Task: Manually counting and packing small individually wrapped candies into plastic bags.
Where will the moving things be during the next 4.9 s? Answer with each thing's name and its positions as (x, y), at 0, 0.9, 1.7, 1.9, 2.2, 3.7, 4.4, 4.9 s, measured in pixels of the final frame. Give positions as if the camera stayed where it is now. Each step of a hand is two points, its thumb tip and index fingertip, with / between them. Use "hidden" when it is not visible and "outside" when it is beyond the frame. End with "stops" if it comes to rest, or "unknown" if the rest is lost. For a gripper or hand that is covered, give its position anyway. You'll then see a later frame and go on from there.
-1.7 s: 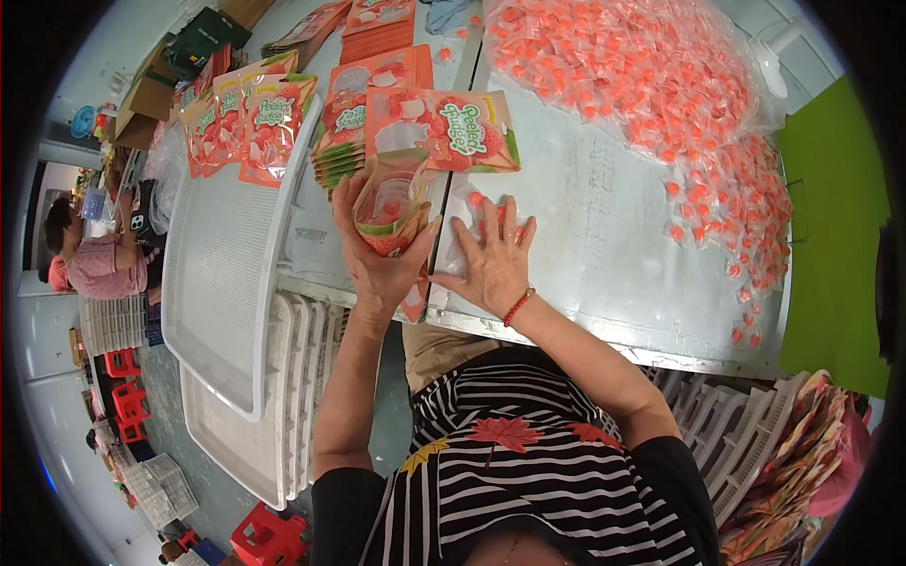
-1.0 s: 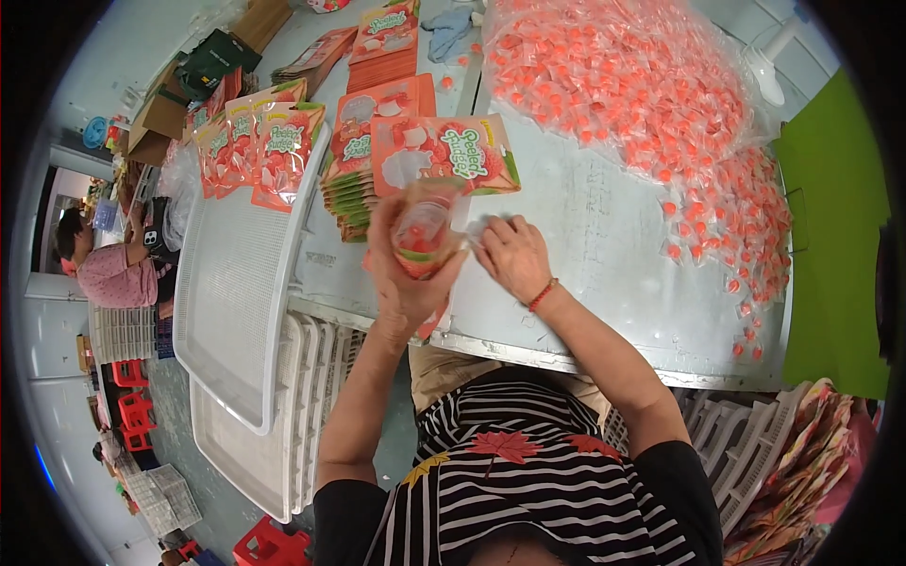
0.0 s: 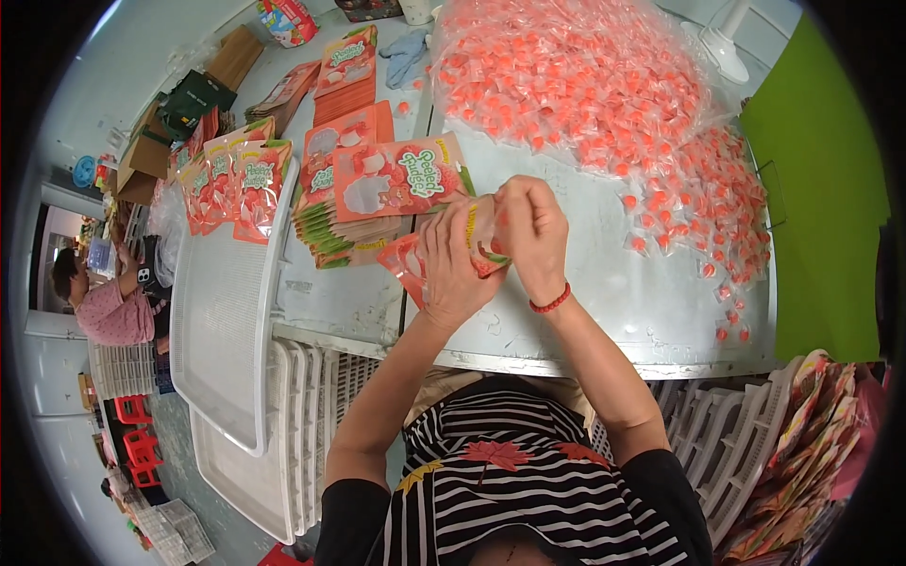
red Peeled Fudge pouch: (446, 248) (349, 261) (427, 259) (465, 343) (455, 318) (396, 316) (249, 236) (224, 231)
left hand: (501, 253)/(463, 202) (421, 267)/(330, 237) (485, 285)/(405, 205) (458, 278)/(465, 261) (424, 268)/(454, 263) (390, 280)/(397, 275) (333, 267)/(309, 233) (221, 229)/(213, 226)
right hand: (514, 191)/(503, 188) (468, 227)/(470, 209) (466, 292)/(480, 271) (504, 326)/(524, 307) (526, 293)/(524, 263) (479, 309)/(485, 292) (298, 313)/(278, 284) (458, 293)/(457, 283)

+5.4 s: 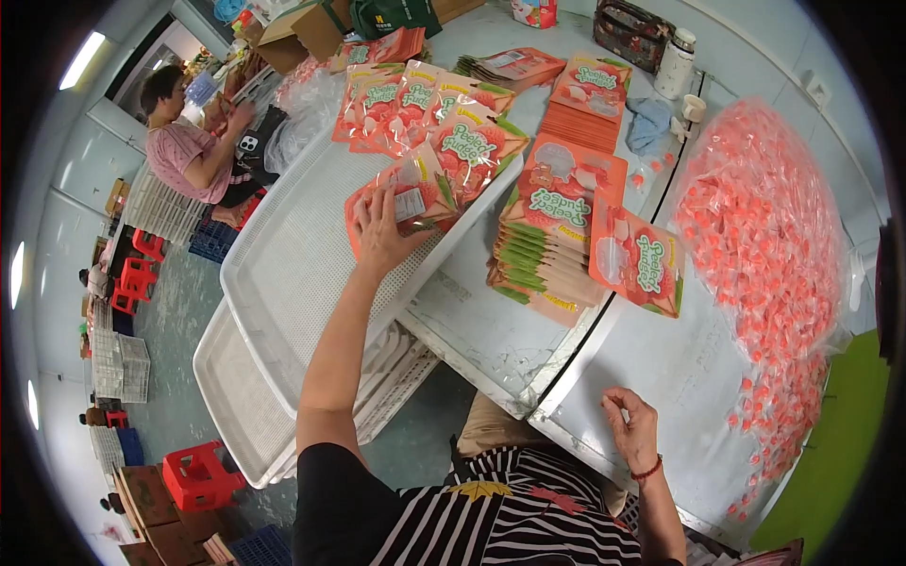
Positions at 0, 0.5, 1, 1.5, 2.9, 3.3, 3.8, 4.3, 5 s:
red Peeled Fudge pouch: (408, 201) (356, 150) (404, 121) (393, 121) (423, 132) stops
red Peeled Fudge pouch: (637, 262) (637, 262) (637, 262) (637, 262) (624, 317) (641, 339) (639, 354) (646, 352) (675, 394)
left hand: (422, 229)/(392, 187) (350, 167)/(341, 155) (387, 110)/(374, 107) (384, 120)/(360, 121) (624, 370)/(630, 362) (627, 390)/(619, 387) (642, 394)/(636, 387) (646, 386)/(658, 371) (661, 442)/(695, 415)
right hand: (606, 403)/(608, 394) (601, 406)/(603, 401) (599, 403)/(600, 400) (594, 400)/(597, 394) (637, 435)/(635, 427) (651, 390)/(641, 391) (659, 394)/(644, 401) (653, 402)/(663, 402) (690, 404)/(679, 391)

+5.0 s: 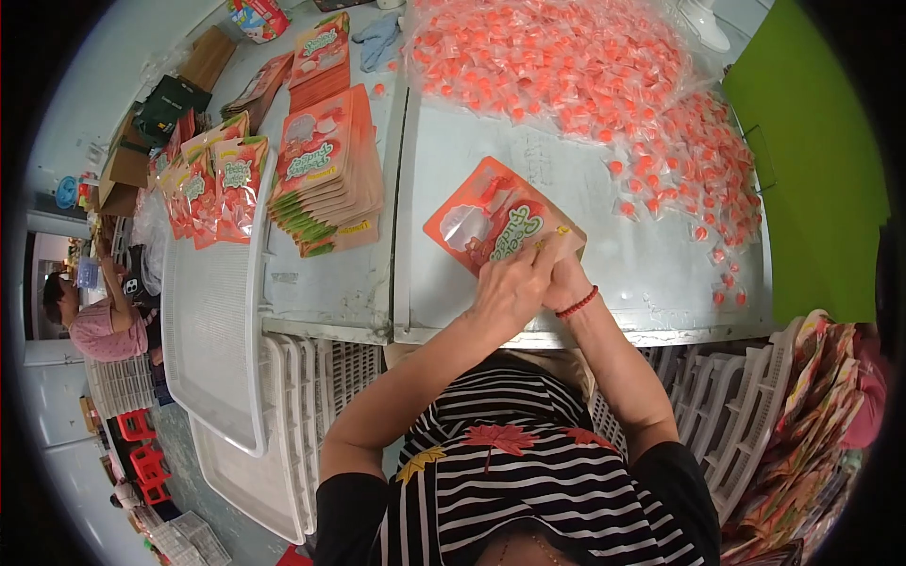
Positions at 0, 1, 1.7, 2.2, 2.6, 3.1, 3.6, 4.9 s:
red Peeled Fudge pouch: (503, 226) (453, 254) (384, 277) (365, 273) (375, 277) (386, 276) (368, 270) (372, 271)
batch of wrapped red candies: hidden hidden (541, 216) (532, 220) (534, 222) (536, 219) (435, 245) (443, 249)
left hand: (542, 281)/(551, 231) (506, 291)/(515, 233) (421, 283)/(387, 234) (398, 281)/(352, 236) (400, 286)/(358, 242) (410, 288)/(370, 242) (399, 279)/(351, 235) (398, 287)/(350, 242)
right hand: (545, 225)/(520, 222) (555, 242)/(544, 232) (592, 201)/(592, 182) (559, 216)/(561, 187) (614, 230)/(632, 211) (560, 231)/(586, 197) (429, 242)/(434, 212) (587, 152)/(575, 145)

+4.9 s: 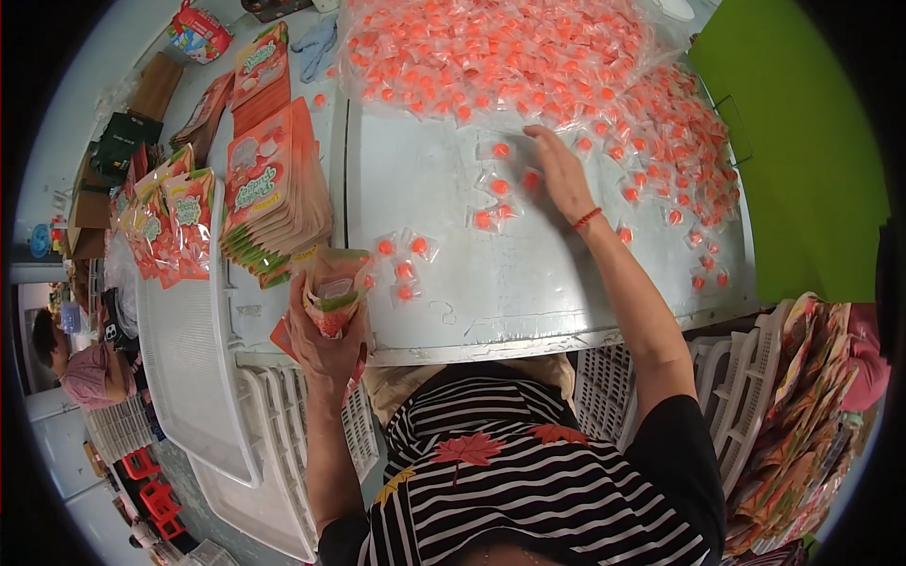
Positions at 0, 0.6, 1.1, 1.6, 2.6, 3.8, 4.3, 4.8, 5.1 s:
red Peeled Fudge pouch: (328, 297) (329, 302) (332, 306) (331, 306) (340, 301) (338, 309) (334, 313) (317, 325) (331, 314)
batch of wrapped red candies: (398, 266) (398, 266) (399, 263) (420, 263) stops
left hand: (358, 311)/(301, 273) (359, 311)/(302, 275) (361, 315)/(302, 279) (357, 313)/(302, 279) (369, 313)/(313, 276) (366, 317)/(308, 282) (366, 322)/(307, 289) (348, 326)/(292, 297) (355, 323)/(299, 293)
right hand: (545, 142)/(532, 135) (592, 226)/(610, 200) (405, 270)/(412, 232) (518, 125)/(533, 102) (572, 195)/(565, 163) (471, 199)/(461, 184) (509, 164)/(513, 141) (530, 86)/(535, 83) (541, 107)/(538, 95)

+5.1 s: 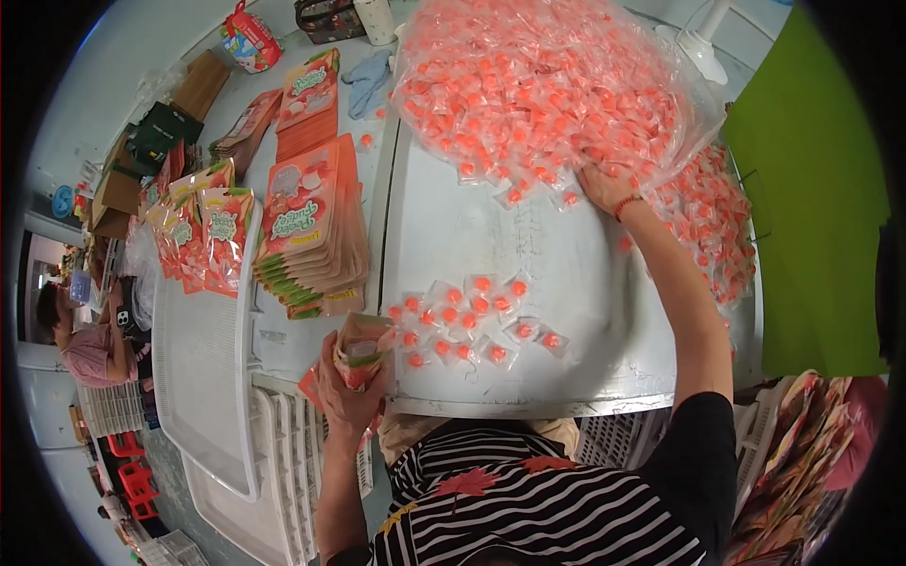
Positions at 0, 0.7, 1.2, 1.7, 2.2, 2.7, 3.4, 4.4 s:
red Peeled Fudge pouch: (355, 358) (346, 363) (346, 367) (347, 365) (342, 371) (374, 348) (386, 333) (379, 306)
batch of wrapped red candies: (462, 318) (462, 318) (462, 318) (462, 318) (436, 327) (457, 309) (442, 312) (424, 331)
left hand: (377, 369)/(327, 334) (374, 374)/(319, 339) (369, 374)/(317, 345) (376, 377)/(322, 344) (371, 379)/(317, 347) (417, 357)/(384, 310) (442, 341)/(413, 292) (421, 320)/(350, 273)
right hand: (572, 172)/(570, 160) (614, 180)/(616, 177) (532, 277)/(530, 235) (490, 260)/(486, 236) (485, 312)/(471, 259) (480, 314)/(482, 301) (436, 280)/(453, 289) (434, 298)/(436, 272)

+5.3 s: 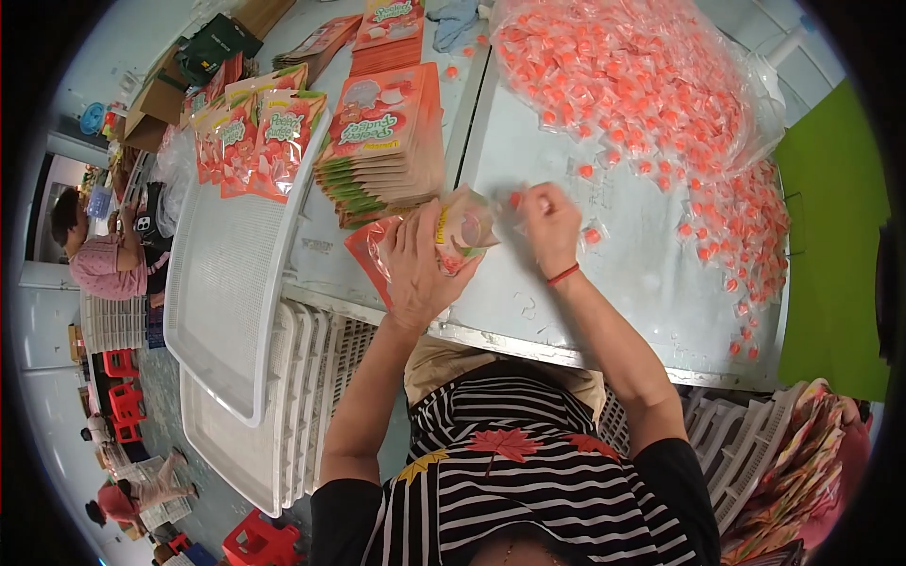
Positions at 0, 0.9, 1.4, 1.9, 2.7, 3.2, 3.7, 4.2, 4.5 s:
red Peeled Fudge pouch: (429, 241) (444, 238) (423, 236) (442, 235) (444, 234) (449, 240) (453, 234) (496, 224) (488, 271)
batch of wrapped red candies: (524, 202) (531, 208) (535, 211) (502, 227) (540, 207) (569, 192) (497, 213) hidden hidden
left hand: (477, 255)/(435, 199) (504, 251)/(466, 197) (464, 250)/(380, 205) (470, 254)/(406, 200) (479, 252)/(415, 200) (495, 255)/(441, 203) (507, 247)/(451, 195) (475, 223)/(405, 157) (473, 207)/(483, 213)
right hand: (521, 191)/(523, 202) (500, 171)/(503, 186) (540, 233)/(567, 203) (497, 237)/(502, 216) (474, 271)/(468, 251) (563, 171)/(560, 175) (504, 192)/(502, 191) (504, 249)/(511, 229) (530, 267)/(533, 254)

